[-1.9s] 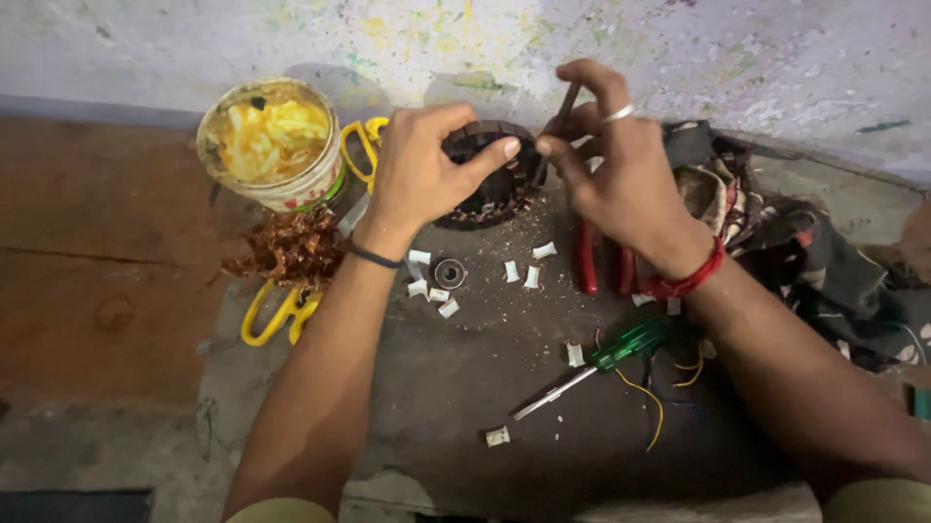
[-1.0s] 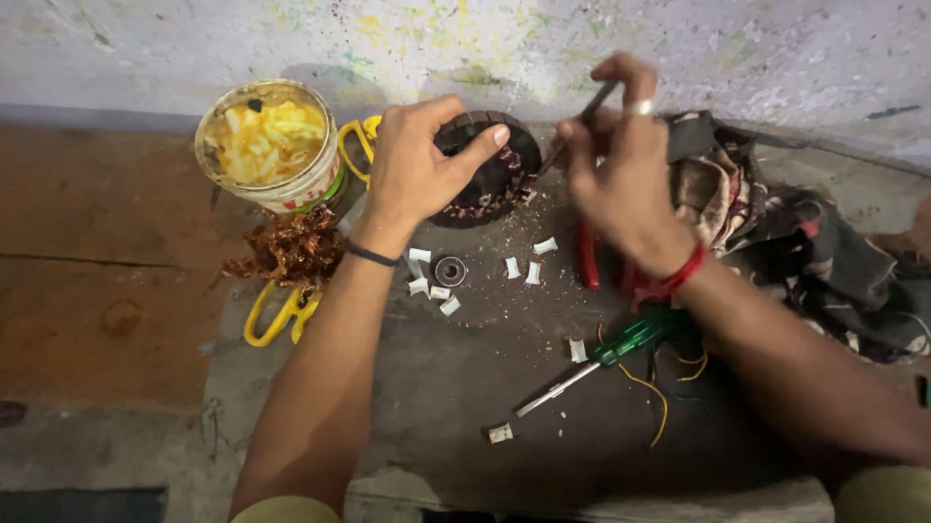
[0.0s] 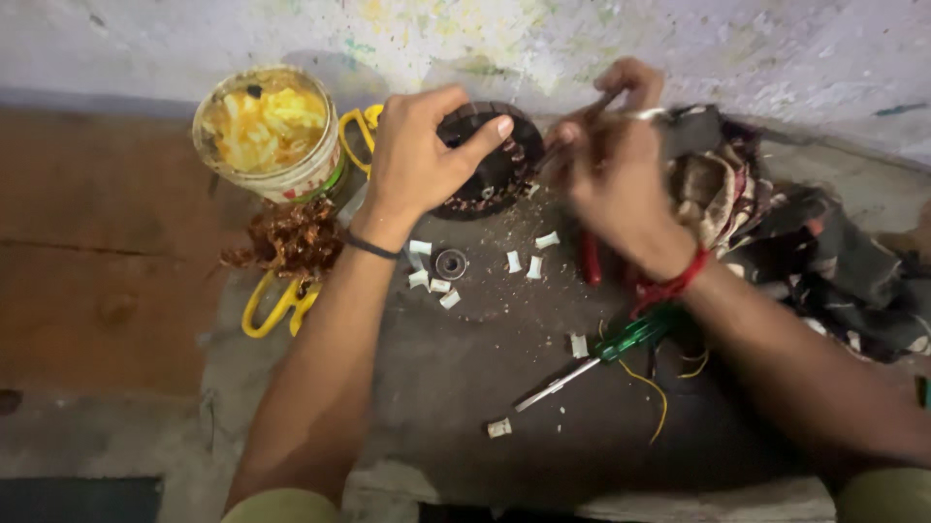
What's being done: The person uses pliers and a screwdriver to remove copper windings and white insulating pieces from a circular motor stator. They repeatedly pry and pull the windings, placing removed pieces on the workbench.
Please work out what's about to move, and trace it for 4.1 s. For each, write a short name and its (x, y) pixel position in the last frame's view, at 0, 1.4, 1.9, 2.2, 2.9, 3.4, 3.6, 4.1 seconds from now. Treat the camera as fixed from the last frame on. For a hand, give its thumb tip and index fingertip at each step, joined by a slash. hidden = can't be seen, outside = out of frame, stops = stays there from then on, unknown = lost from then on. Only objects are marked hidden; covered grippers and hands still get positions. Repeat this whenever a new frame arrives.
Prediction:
red-handled cutting pliers: (599, 244) (599, 244) (599, 244) (609, 214) (627, 199) (590, 256) stops
thin metal screwdriver shaft: (579, 125) (598, 133) (511, 312) stops
left hand: (510, 120)/(469, 120) (504, 124)/(472, 117) (494, 108)/(455, 118) (506, 109)/(471, 114) (479, 97)/(451, 120) (473, 100)/(428, 129) (478, 102)/(432, 131) (492, 115)/(445, 135)
right hand: (580, 124)/(586, 109) (584, 118)/(591, 87) (577, 233)/(646, 240) (584, 231)/(625, 210) (646, 215)/(595, 181) (629, 263)/(552, 229) (635, 279)/(551, 234) (612, 268)/(551, 257)

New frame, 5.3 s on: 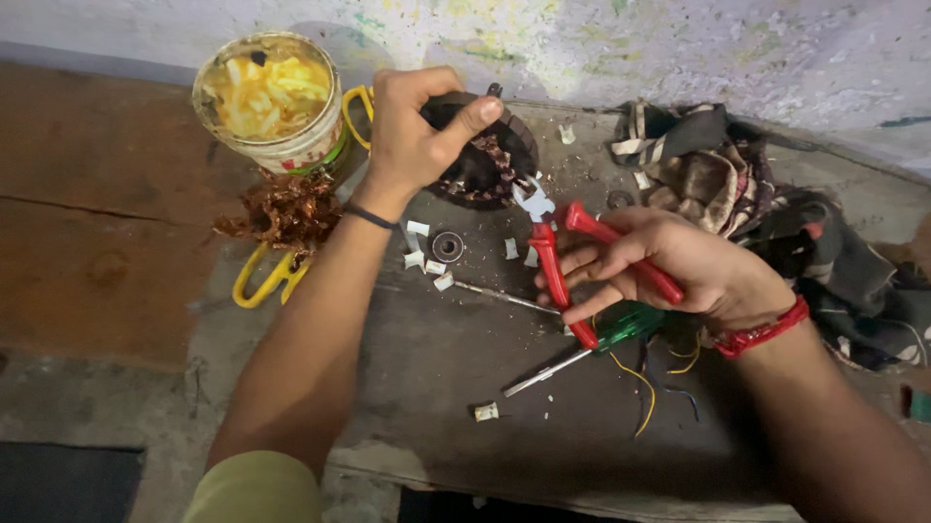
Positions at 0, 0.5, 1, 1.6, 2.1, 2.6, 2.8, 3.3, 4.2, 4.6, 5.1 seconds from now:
round dark motor stator with shaft: (483, 151) (457, 145) (461, 149) (466, 149) (471, 147) (473, 151) (475, 151) (475, 146) stops
red-handled cutting pliers: (576, 247) (566, 262) (558, 255) (567, 253) (564, 250) (569, 254) (569, 250) (555, 241) (576, 232) (581, 237) (576, 244)
left hand: (502, 103)/(460, 115) (478, 91)/(430, 105) (482, 84)/(438, 104) (491, 87)/(448, 102) (499, 86)/(450, 105) (520, 113)/(451, 108) (522, 144)/(457, 106) (530, 124)/(460, 103) (539, 128)/(472, 107) (536, 123)/(464, 106) (543, 121)/(467, 104)
right hand: (600, 260)/(555, 239) (603, 284)/(550, 256) (596, 285)/(537, 238) (599, 280)/(555, 239) (592, 270)/(554, 237) (601, 279)/(549, 246) (595, 274)/(536, 261) (563, 265)/(575, 246) (612, 262)/(609, 255) (610, 265)/(558, 248) (622, 257)/(553, 260)

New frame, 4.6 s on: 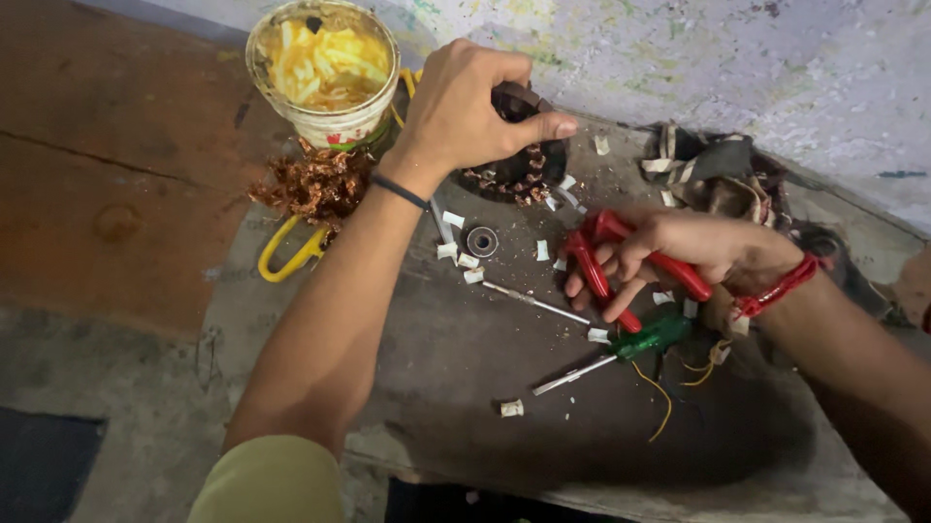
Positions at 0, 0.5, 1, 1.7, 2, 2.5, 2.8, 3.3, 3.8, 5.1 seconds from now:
round dark motor stator with shaft: (512, 145) (513, 144) (515, 143) (521, 146) (518, 146) (520, 152) (523, 150) (519, 147) (518, 147) (475, 202)
red-handled cutting pliers: (608, 247) (610, 254) (604, 257) (589, 269) (590, 262) (600, 269) (607, 259) (618, 270) (624, 252) (688, 198)
left hand: (572, 130)/(500, 104) (580, 129)/(504, 103) (581, 129)/(503, 104) (587, 134)/(512, 107) (587, 136)/(514, 108) (591, 149)/(519, 112) (593, 144)/(521, 112) (587, 135)/(520, 102) (583, 137)/(510, 107) (503, 194)/(496, 167)
right hand: (623, 276)/(570, 255) (637, 271)/(566, 266) (618, 263)/(553, 266) (601, 273)/(549, 278) (608, 271)/(546, 273) (600, 280)/(572, 280) (610, 273)/(604, 283) (627, 293)/(572, 265) (615, 280)/(599, 238) (718, 166)/(681, 188)

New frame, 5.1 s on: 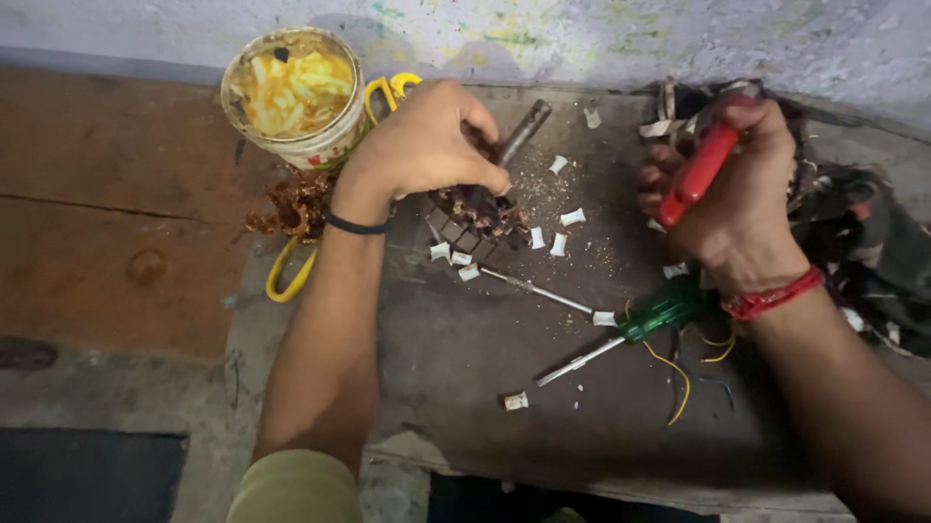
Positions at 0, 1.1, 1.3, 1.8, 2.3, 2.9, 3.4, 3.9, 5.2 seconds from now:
round dark motor stator with shaft: (474, 196) (513, 158) (514, 159) (522, 157) (527, 156) (526, 159) (517, 159) (526, 151) (537, 132)
red-handled cutting pliers: (704, 157) (662, 144) (645, 149) (634, 151) (644, 134) (641, 148) (650, 205) (729, 125) (603, 262)
small tuft of copper winding: hidden (552, 136) (552, 136) (552, 136) (552, 136) (552, 136) (570, 150) (579, 153) (581, 156)
left hand: (500, 184)/(491, 157) (522, 102)/(491, 118) (526, 111)/(501, 124) (531, 120)/(494, 122) (544, 120)/(500, 129) (537, 113)/(505, 116) (528, 123)/(506, 124) (534, 128)/(536, 91) (513, 132)/(526, 49)
right hand: (732, 117)/(696, 147) (662, 179)/(678, 78) (670, 189)/(670, 83) (659, 173)/(638, 106) (645, 146)/(659, 79) (672, 166)/(665, 143) (673, 248)/(639, 212) (753, 146)/(696, 141) (628, 308)/(568, 257)

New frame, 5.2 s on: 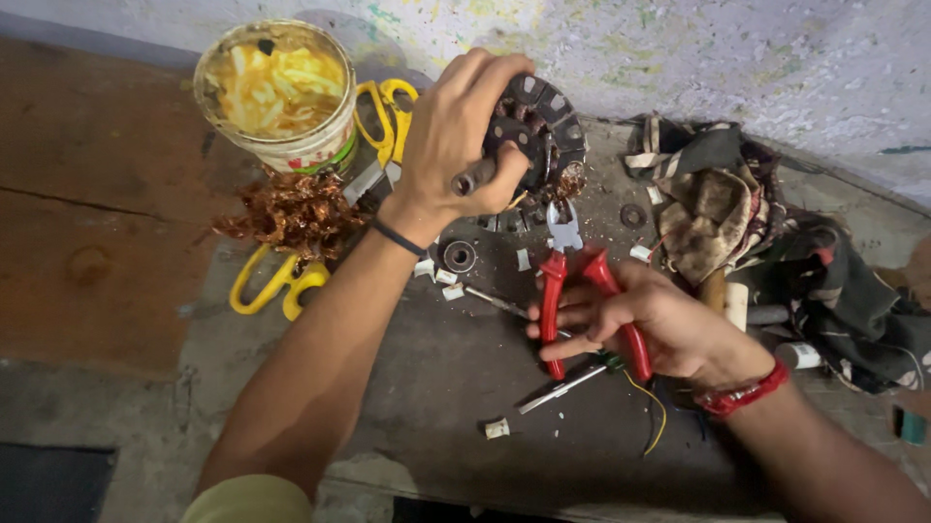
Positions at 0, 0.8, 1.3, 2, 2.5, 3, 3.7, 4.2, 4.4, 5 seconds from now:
round dark motor stator with shaft: (527, 153) (519, 154) (516, 176) (514, 171) (510, 179) (512, 177) (515, 175) (514, 164) (514, 165) (511, 174)
red-handled cutting pliers: (580, 285) (601, 283) (613, 252) (625, 244) (625, 253) (613, 264) (605, 232) (616, 208) (635, 212) (612, 240)
small tuft of copper winding: (569, 180) (564, 178) (570, 179) (565, 167) (564, 183) (564, 184) (571, 174) (569, 156) (567, 153) (563, 175)
left hand: (502, 151)/(521, 70) (503, 133)/(517, 68) (525, 153)/(540, 105) (518, 139)/(521, 115) (524, 151)/(536, 117) (531, 156)/(539, 112) (545, 153)/(521, 136) (525, 124)/(518, 128) (523, 124)/(525, 115) (533, 139)/(540, 108)
right hand: (603, 332)/(545, 277) (622, 331)/(562, 301) (619, 282)/(629, 283) (614, 269)/(611, 264) (626, 268)/(606, 277) (582, 267)/(597, 276) (600, 260)/(611, 254) (614, 232)/(636, 225) (645, 244)/(638, 250) (596, 269)/(593, 264)

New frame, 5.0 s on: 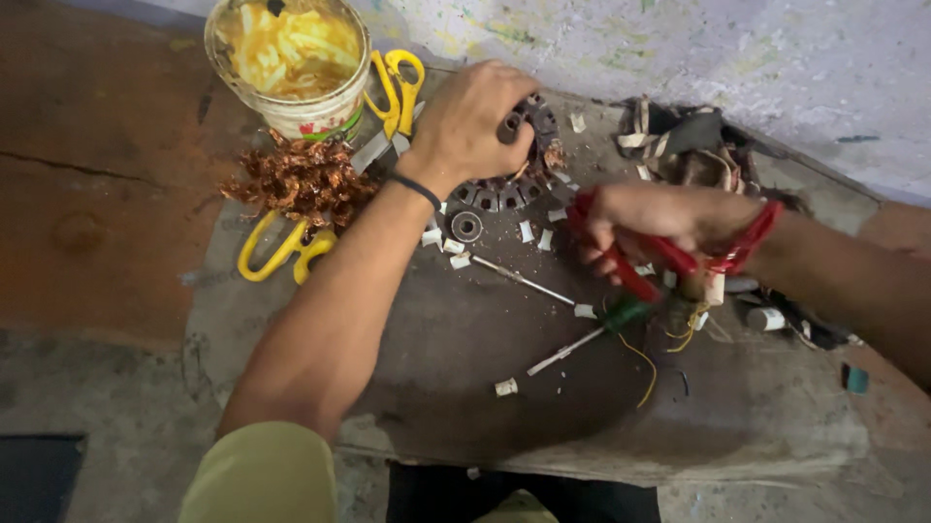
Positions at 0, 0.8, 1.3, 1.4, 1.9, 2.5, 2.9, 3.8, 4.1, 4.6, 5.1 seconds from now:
round dark motor stator with shaft: (503, 154) (502, 139) (496, 152) (496, 152) (496, 152) (496, 152) (496, 152) (515, 131) (516, 125) (528, 120) (583, 137)
red-handled cutting pliers: (599, 218) (633, 175) (620, 170) (605, 175) (595, 166) (590, 150) (630, 130) (639, 154) (630, 166) (632, 167) hidden
small tuft of copper winding: (553, 155) (598, 120) (609, 104) (585, 128) (543, 96) (286, 142) hidden hidden hidden hidden hidden
left hand: (527, 119)/(534, 89) (509, 93)/(512, 87) (525, 89)/(548, 35) (545, 127)/(587, 83) (530, 109)/(555, 77) (285, 159)/(301, 103) (528, 152)/(495, 41) (452, 43)/(510, 75) (443, 38)/(533, 76) (495, 88)/(488, 44) (442, 134)/(462, 25)
right hand: (585, 245)/(581, 241) (633, 203)/(618, 169) (607, 186)/(600, 149) (600, 186)/(596, 148) (595, 185)/(586, 133) (579, 161)/(582, 134) (602, 140)/(612, 120) (604, 155)/(645, 127) (604, 154)/(622, 132) (554, 188)/(567, 140) (567, 178)/(589, 135)

